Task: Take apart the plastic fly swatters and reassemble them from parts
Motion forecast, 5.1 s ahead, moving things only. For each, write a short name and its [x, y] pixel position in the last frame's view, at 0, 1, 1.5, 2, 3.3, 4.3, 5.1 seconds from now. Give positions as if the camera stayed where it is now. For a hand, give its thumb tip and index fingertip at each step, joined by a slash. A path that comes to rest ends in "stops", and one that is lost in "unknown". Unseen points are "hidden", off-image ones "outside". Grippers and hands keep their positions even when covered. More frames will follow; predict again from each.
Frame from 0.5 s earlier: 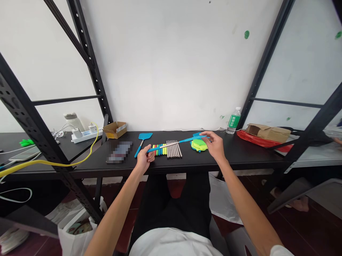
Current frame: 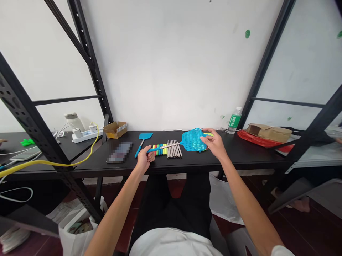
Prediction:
right hand: [202, 137]/[202, 132] [204, 140]/[199, 136] [203, 139]/[200, 139] [202, 139]/[199, 133] [197, 142]/[202, 150] [199, 140]/[202, 145] [203, 139]/[196, 134]

